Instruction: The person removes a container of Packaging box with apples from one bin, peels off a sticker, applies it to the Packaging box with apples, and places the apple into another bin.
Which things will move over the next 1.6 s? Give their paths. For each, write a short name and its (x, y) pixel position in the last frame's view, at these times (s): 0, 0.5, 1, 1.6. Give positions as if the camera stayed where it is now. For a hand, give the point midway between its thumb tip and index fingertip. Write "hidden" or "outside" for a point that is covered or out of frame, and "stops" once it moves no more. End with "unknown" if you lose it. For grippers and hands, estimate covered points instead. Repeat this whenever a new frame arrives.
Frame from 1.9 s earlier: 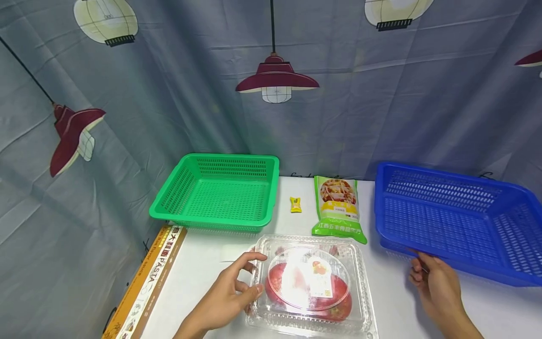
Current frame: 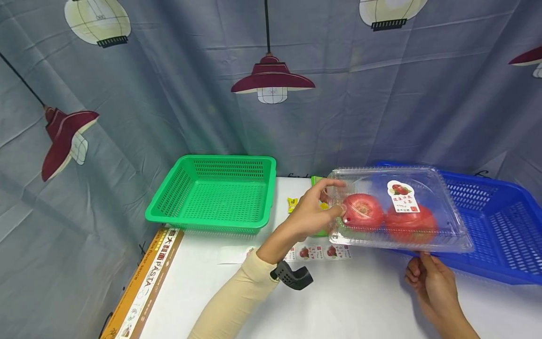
clear plastic box with apples: (395, 208) (423, 200) (441, 203) (440, 214)
left hand: (351, 197) (381, 187) (407, 187) (417, 198)

